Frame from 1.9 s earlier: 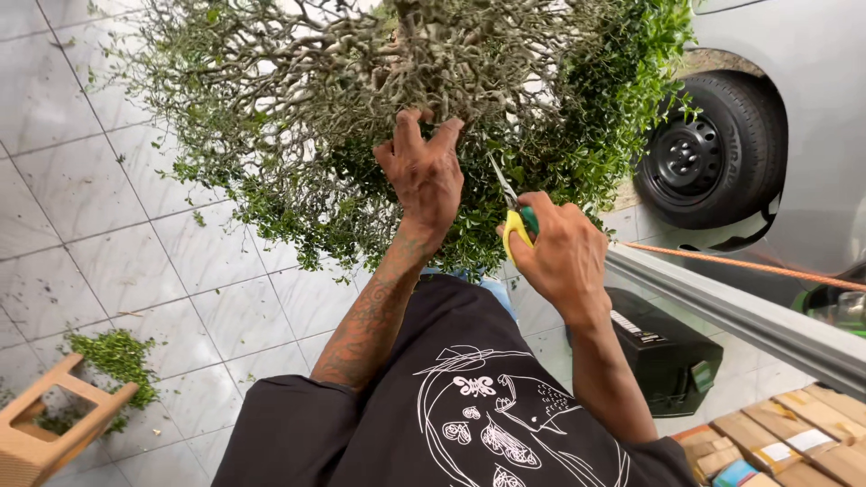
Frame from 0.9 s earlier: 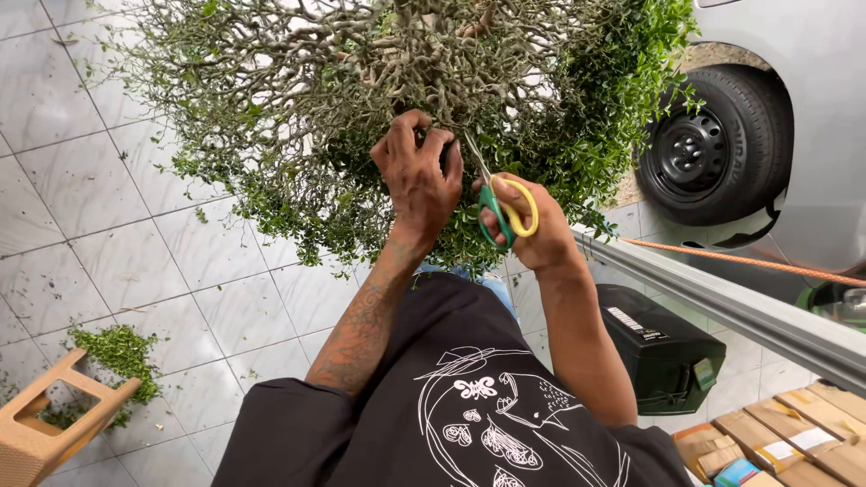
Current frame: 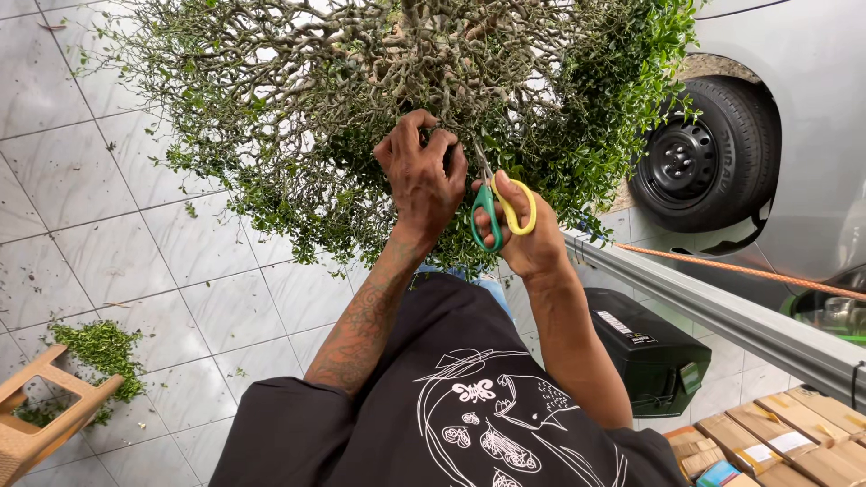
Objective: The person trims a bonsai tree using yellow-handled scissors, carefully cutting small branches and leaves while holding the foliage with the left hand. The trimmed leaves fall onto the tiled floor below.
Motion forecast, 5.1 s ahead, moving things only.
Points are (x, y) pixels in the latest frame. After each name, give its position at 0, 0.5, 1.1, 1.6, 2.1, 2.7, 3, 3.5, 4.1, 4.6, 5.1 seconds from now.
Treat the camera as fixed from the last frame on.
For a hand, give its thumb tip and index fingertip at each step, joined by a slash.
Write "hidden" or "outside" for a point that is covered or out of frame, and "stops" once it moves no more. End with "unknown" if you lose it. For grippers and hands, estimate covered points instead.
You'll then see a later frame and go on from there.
yellow and green scissors: (494, 193) (488, 198) (497, 195) (484, 197) (487, 190) (492, 202) (489, 197) (488, 199) (511, 192) (528, 184) (535, 176)
left hand: (456, 145)/(452, 147) (455, 143)/(452, 148) (454, 146)/(450, 151) (453, 147)/(449, 151) (451, 147)/(449, 152) (460, 141)/(455, 145) (459, 141)/(457, 142) (461, 140)/(456, 140) (470, 141)/(459, 134) (487, 129)/(479, 135) (477, 131)/(476, 138)
right hand: (504, 174)/(475, 184) (488, 184)/(471, 189) (487, 186)/(484, 188) (481, 209)/(496, 188) (487, 203)/(498, 180) (494, 220)/(502, 190) (490, 208)/(503, 176) (486, 205)/(505, 177) (495, 203)/(520, 177) (527, 197)/(537, 166) (541, 188)/(539, 154)

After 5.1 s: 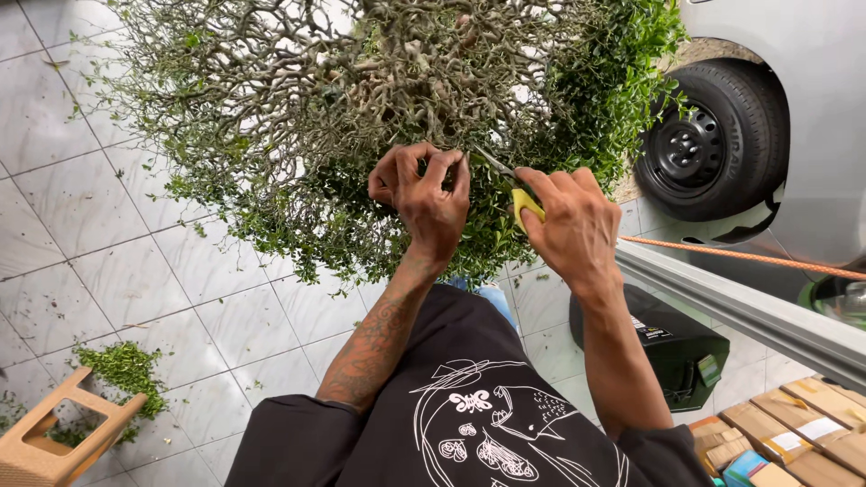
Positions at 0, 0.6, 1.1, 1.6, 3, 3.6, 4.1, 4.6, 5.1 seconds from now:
right hand: (526, 206)/(522, 173) (521, 207)/(515, 173) (521, 206)/(516, 173) (509, 202)/(507, 169) (511, 207)/(509, 174) (509, 198)/(507, 170) (511, 211)/(515, 181) (510, 207)/(512, 177) (515, 196)/(513, 174)

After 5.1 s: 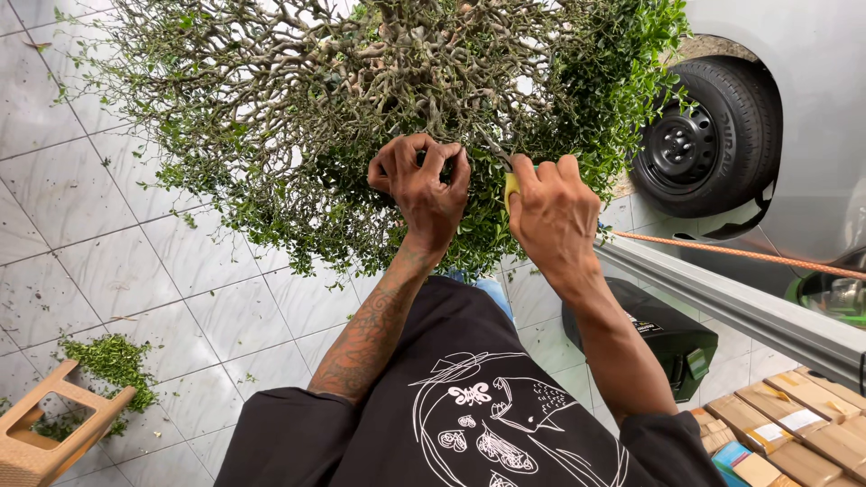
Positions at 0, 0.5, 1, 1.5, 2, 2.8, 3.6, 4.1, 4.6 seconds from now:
yellow and green scissors: (510, 177) (521, 190) (518, 210) (514, 215) (507, 213) (491, 200) (482, 195) (498, 202) (492, 218)
left hand: (456, 148)/(457, 154) (450, 143)/(457, 137) (452, 136)/(459, 136) (437, 144)/(436, 142) (457, 165)/(447, 156) (448, 162)/(447, 169) (447, 160)/(447, 167) (444, 161)/(442, 167) (452, 164)/(444, 163)
right hand: (519, 188)/(517, 166) (515, 208)/(528, 183) (511, 223)/(526, 200) (499, 231)/(517, 204) (492, 230)/(511, 199) (489, 216)/(495, 188) (495, 211)/(498, 188) (486, 220)/(497, 191) (479, 234)/(485, 211)

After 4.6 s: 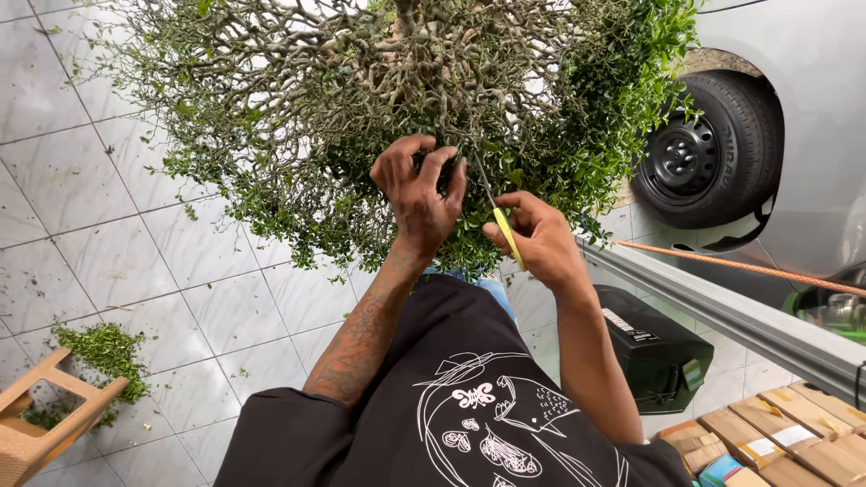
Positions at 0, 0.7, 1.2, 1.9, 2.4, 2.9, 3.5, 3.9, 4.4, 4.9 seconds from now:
yellow and green scissors: (498, 214) (492, 205) (494, 206) (489, 204) (491, 207) (489, 216) (482, 209) (479, 206) (498, 262) (513, 264)
left hand: (460, 158)/(452, 156) (451, 154)/(449, 157) (445, 152)/(447, 151) (443, 147)/(446, 147) (443, 150)/(447, 147) (438, 154)/(447, 146) (441, 157)/(441, 153) (438, 158)/(437, 161) (447, 159)/(447, 153) (452, 157)/(450, 166)
right hand: (484, 229)/(491, 207) (480, 221)/(487, 197) (484, 220)/(490, 196) (483, 218)/(486, 194) (481, 222)/(486, 200) (481, 233)/(484, 208) (472, 223)/(469, 204) (470, 221)/(466, 199) (493, 280)/(486, 258) (506, 280)/(503, 252)

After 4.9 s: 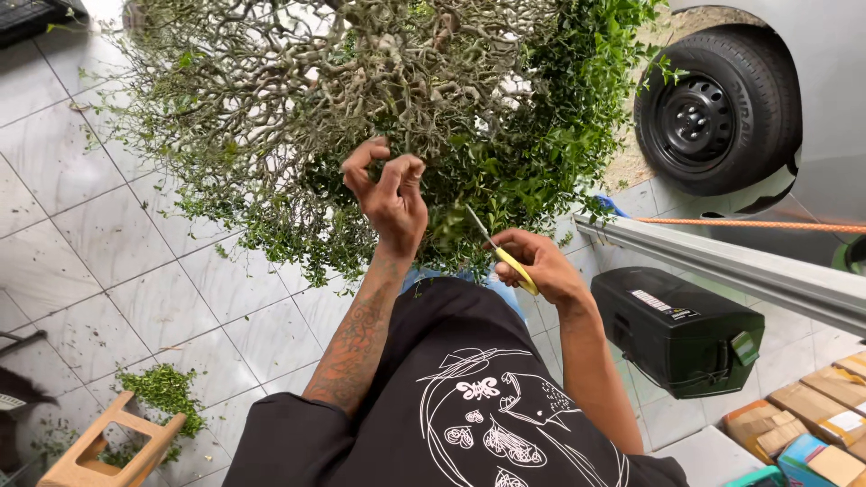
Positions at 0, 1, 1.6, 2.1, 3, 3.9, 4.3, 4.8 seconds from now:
yellow and green scissors: (501, 253) (503, 182) (496, 178) (491, 173) (498, 186) (524, 232) (528, 239) (451, 198)
left hand: (417, 158)/(417, 167) (472, 170)/(470, 146) (466, 170)/(469, 146) (459, 171)/(464, 149) (457, 171)/(461, 151) (481, 217)/(482, 202) (390, 180)/(383, 163) (384, 139)/(378, 132)
right hand: (494, 269)/(490, 243) (503, 197)/(509, 162) (500, 195)/(497, 161) (495, 191)/(492, 158) (485, 200)/(486, 182) (512, 252)/(510, 227) (514, 256)/(521, 222) (455, 213)/(449, 177)

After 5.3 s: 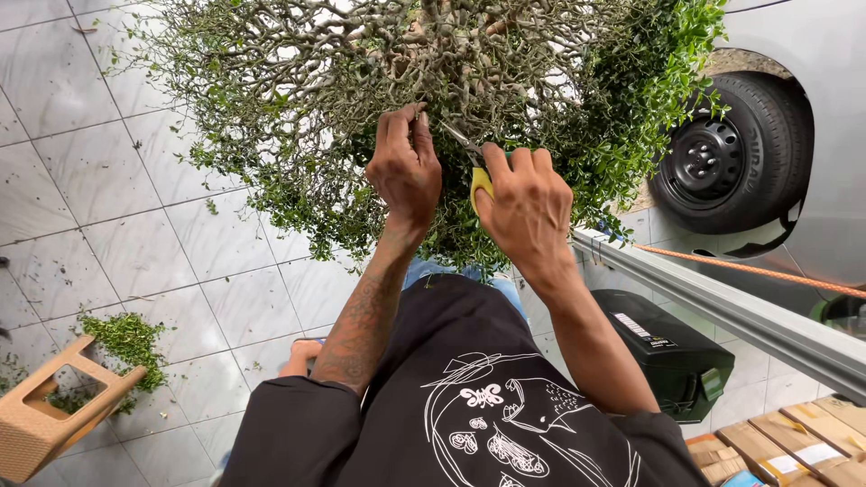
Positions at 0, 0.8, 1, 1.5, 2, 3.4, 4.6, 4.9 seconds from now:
yellow and green scissors: (479, 170) (471, 162) (491, 179) (484, 159) (477, 156) (501, 193) (530, 225) (531, 234)
left hand: (415, 114)/(420, 110) (418, 125)/(423, 126) (429, 125)/(421, 119) (437, 117)/(433, 120) (438, 119)/(436, 123) (435, 123)/(444, 112) (439, 115)/(440, 112) (440, 126)/(437, 130)
right hand: (482, 185)/(489, 147) (480, 176)/(475, 151) (495, 190)/(502, 159) (487, 170)/(494, 142) (480, 169)/(488, 140) (498, 210)/(506, 180) (519, 243)/(534, 215) (520, 248)/(538, 223)

